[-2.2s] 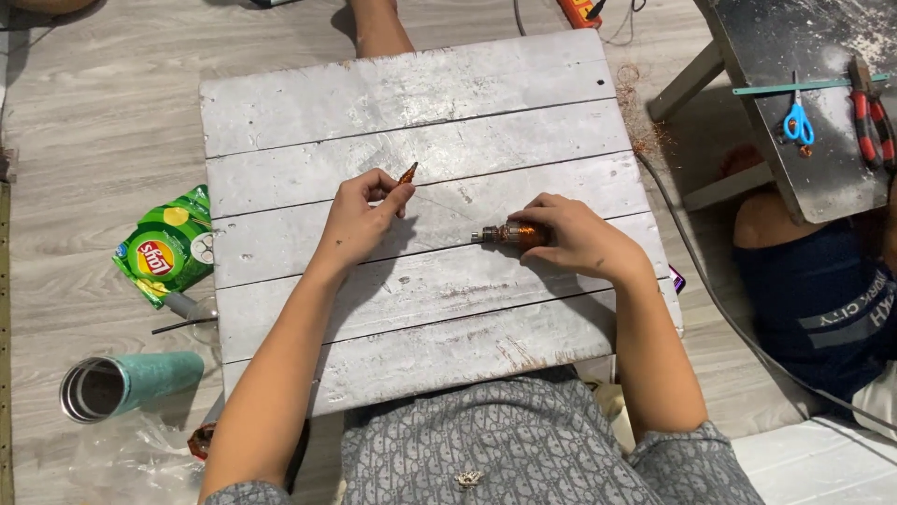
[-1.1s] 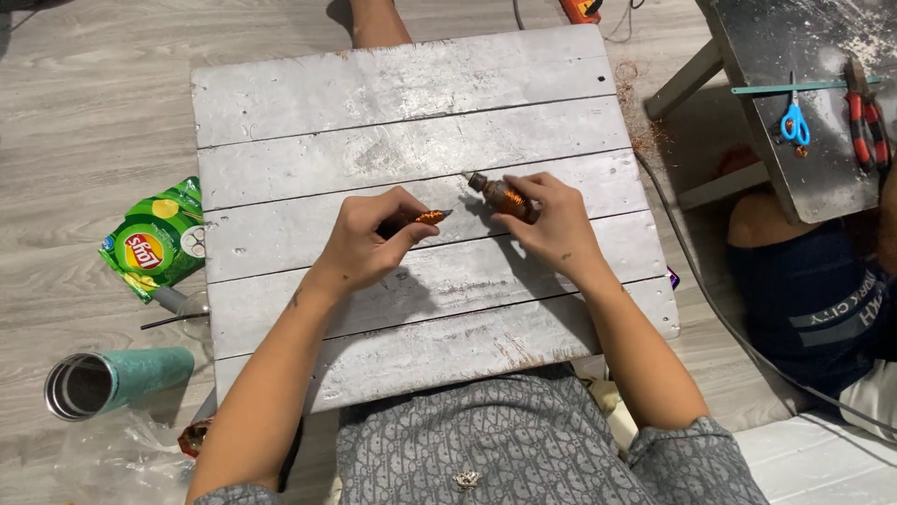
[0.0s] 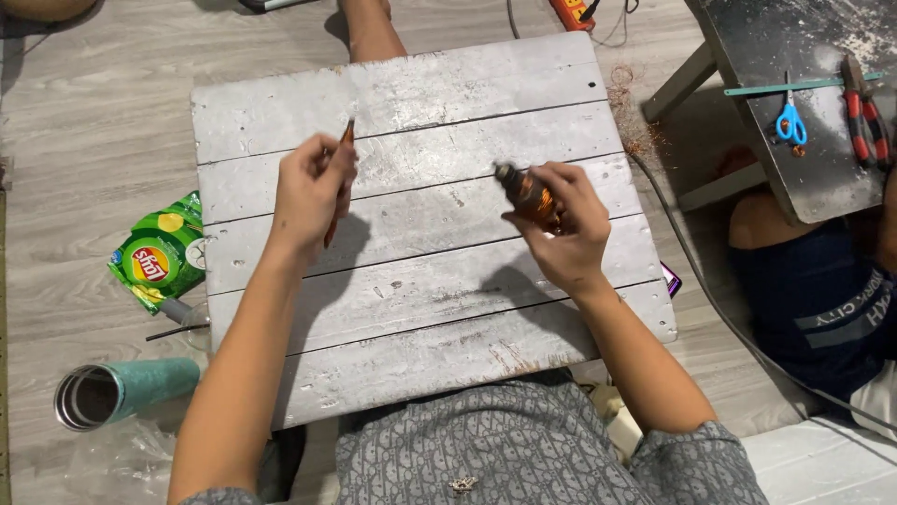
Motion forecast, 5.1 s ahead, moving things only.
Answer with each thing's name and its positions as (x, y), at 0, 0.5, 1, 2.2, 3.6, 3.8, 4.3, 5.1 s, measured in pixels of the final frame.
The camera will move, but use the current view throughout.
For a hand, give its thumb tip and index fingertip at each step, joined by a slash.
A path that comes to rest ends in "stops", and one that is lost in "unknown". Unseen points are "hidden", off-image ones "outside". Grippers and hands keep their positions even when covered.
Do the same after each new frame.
thin metal rod wound with copper wire: (339, 185) (357, 197) (298, 135) (378, 227) (392, 258) (393, 250) (405, 269) (413, 257)
motor armature with copper windings: (537, 201) (522, 190) (517, 220) (494, 204) stops
left hand: (353, 141)/(356, 165) (423, 195)/(404, 196) (324, 110)/(315, 127) (411, 216)/(409, 217) (418, 249)/(419, 271) (411, 241)/(417, 264) (424, 268)/(416, 293) (437, 259)/(436, 283)
right hand: (500, 203)/(526, 163) (512, 190)/(517, 161) (500, 237)/(511, 191) (438, 238)/(437, 235) (454, 250)/(440, 254) (449, 257)/(437, 257) (454, 235)/(446, 242) (454, 230)/(448, 240)

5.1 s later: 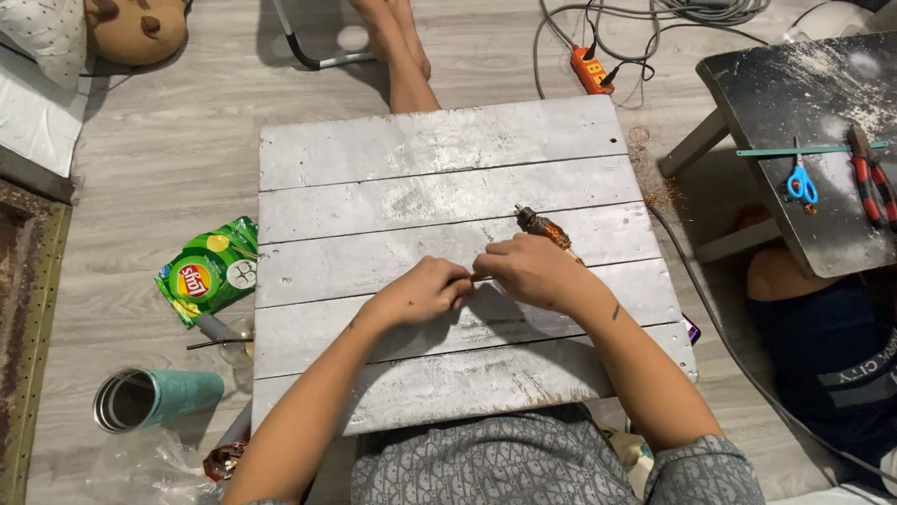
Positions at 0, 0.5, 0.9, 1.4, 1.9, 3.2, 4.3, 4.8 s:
thin metal rod wound with copper wire: (446, 285) (450, 287) (437, 260) (450, 287) (441, 279) (430, 244) (414, 235) (403, 236)
motor armature with copper windings: (548, 233) (548, 233) (548, 233) (548, 233) (548, 233) hidden (525, 221) (522, 216)
left hand: (468, 288)/(465, 311) (472, 284)/(484, 298) (454, 249)/(455, 274) (468, 292)/(462, 313) (464, 276)/(469, 294) (449, 237)/(451, 252) (434, 224)/(435, 243) (424, 224)/(425, 243)
right hand: (485, 262)/(477, 272) (494, 242)/(485, 251) (491, 257)/(481, 272) (490, 259)/(484, 269) (489, 261)/(475, 267) (482, 247)/(478, 239) (525, 224)/(520, 174) (525, 239)/(509, 168)

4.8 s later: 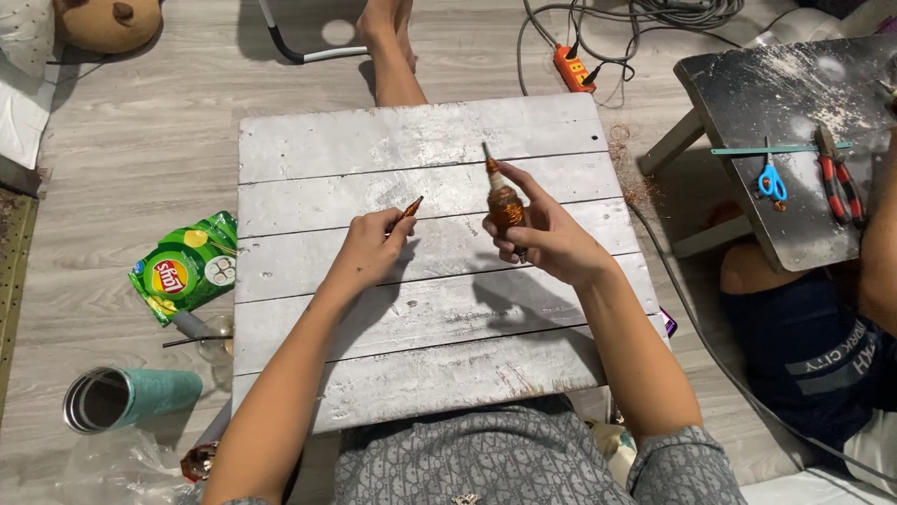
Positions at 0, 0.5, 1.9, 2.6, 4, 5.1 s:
thin metal rod wound with copper wire: (388, 231) (361, 225) (418, 260) (404, 246) (425, 193) (380, 215)
motor armature with copper windings: (506, 208) (536, 185) (528, 220) (525, 195) (507, 135) (534, 217)
left hand: (409, 219)/(411, 239) (378, 212)/(381, 233) (442, 250)/(432, 269) (431, 240)/(419, 247) (445, 180)/(441, 200) (386, 200)/(398, 220)
right hand: (509, 233)/(493, 164) (518, 188)/(518, 162) (455, 251)/(452, 261) (502, 200)/(501, 192) (500, 149)/(507, 138) (529, 233)/(535, 208)

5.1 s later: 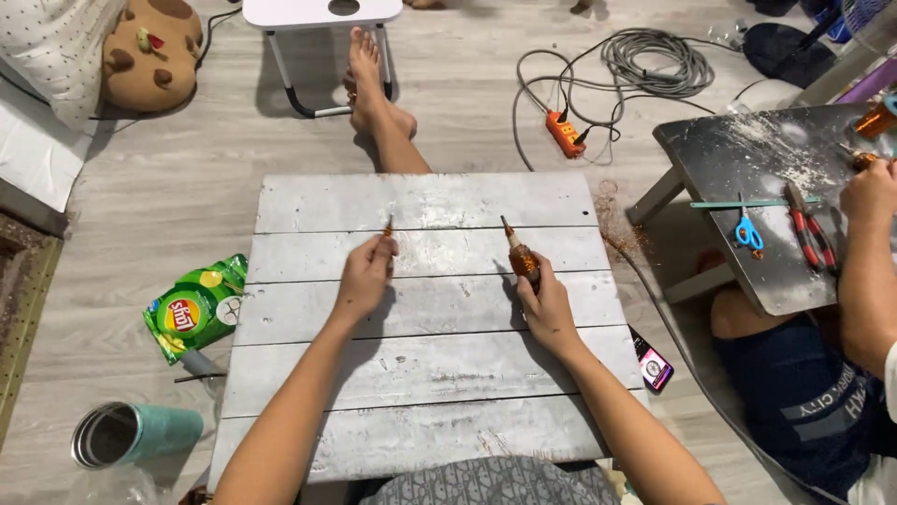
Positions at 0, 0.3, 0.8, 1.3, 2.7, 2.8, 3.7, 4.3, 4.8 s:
thin metal rod wound with copper wire: (381, 255) (376, 253) (412, 289) (414, 301) (411, 327) (407, 333) (396, 287) (393, 309) (402, 288)
motor armature with copper windings: (526, 262) (531, 260) (502, 280) (488, 274) stops
left hand: (387, 242)/(397, 261) (383, 234)/(394, 259) (437, 286)/(431, 293) (433, 296)/(430, 310) (420, 324)/(431, 341) (423, 329)/(418, 349) (407, 275)/(404, 301) (410, 304)/(411, 326) (407, 281)/(410, 309)
right hand: (521, 276)/(528, 253) (526, 267)/(531, 250) (503, 299)/(519, 267) (450, 289)/(456, 304) (443, 294)/(437, 301) (440, 293)/(442, 299) (435, 291)/(439, 303) (437, 292)/(442, 306) (431, 298)/(439, 312)

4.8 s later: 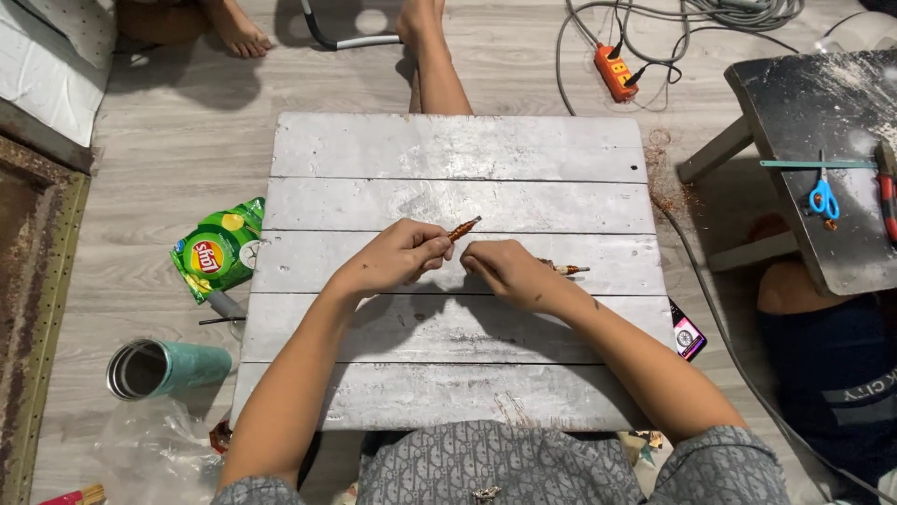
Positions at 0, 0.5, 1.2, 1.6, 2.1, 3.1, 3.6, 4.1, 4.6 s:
thin metal rod wound with copper wire: (437, 245) (436, 282) (436, 243) (436, 234) (439, 245) (436, 234) (417, 230) (420, 233) (399, 206)
motor armature with copper windings: (540, 268) (530, 267) (517, 266) (517, 267) (521, 267) (515, 268) (535, 246) (537, 221) (514, 254)
left hand: (442, 238)/(445, 268) (450, 278)/(439, 304) (441, 237)/(448, 226) (445, 227)/(443, 196) (436, 213)/(455, 202) (455, 215)/(463, 229) (432, 196)/(444, 213) (445, 216)/(452, 234) (406, 184)/(417, 202)
right hand: (467, 258)/(475, 273) (475, 249)/(479, 269) (516, 247)/(507, 239) (510, 281)/(507, 251) (514, 279)/(506, 250) (515, 290)/(508, 243) (527, 268)/(513, 229) (518, 238)/(530, 203) (522, 268)/(507, 240)

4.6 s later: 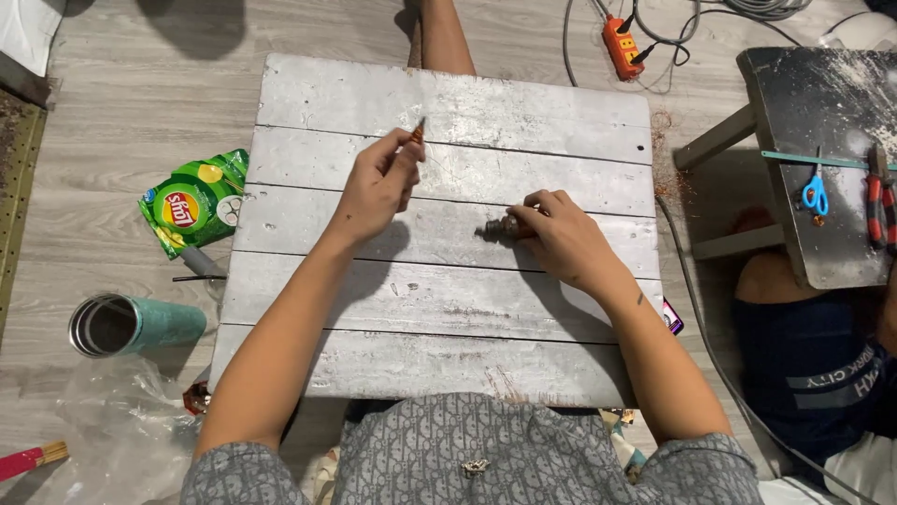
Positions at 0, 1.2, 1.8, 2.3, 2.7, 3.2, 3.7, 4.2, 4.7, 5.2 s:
thin metal rod wound with copper wire: (405, 164) (383, 165) (406, 172) (442, 214) (444, 231) (450, 253) (456, 220) (463, 260) (463, 231) (458, 236)
motor armature with copper windings: (520, 226) (605, 159) (560, 185) stops
left hand: (415, 140)/(425, 161) (388, 121)/(398, 147) (431, 150)/(433, 173) (477, 204)/(468, 225) (472, 227)/(468, 250) (475, 253)/(473, 269) (463, 217)/(483, 195) (480, 257)/(483, 251) (474, 227)/(477, 212) (475, 229)/(476, 220)
right hand: (526, 241)/(513, 210) (588, 164)/(599, 140) (541, 193)/(562, 168) (488, 236)/(481, 220) (496, 244)/(493, 257) (494, 228)/(492, 230) (502, 236)/(493, 224) (506, 225)/(506, 225) (501, 231)/(498, 232) (506, 232)/(500, 232)

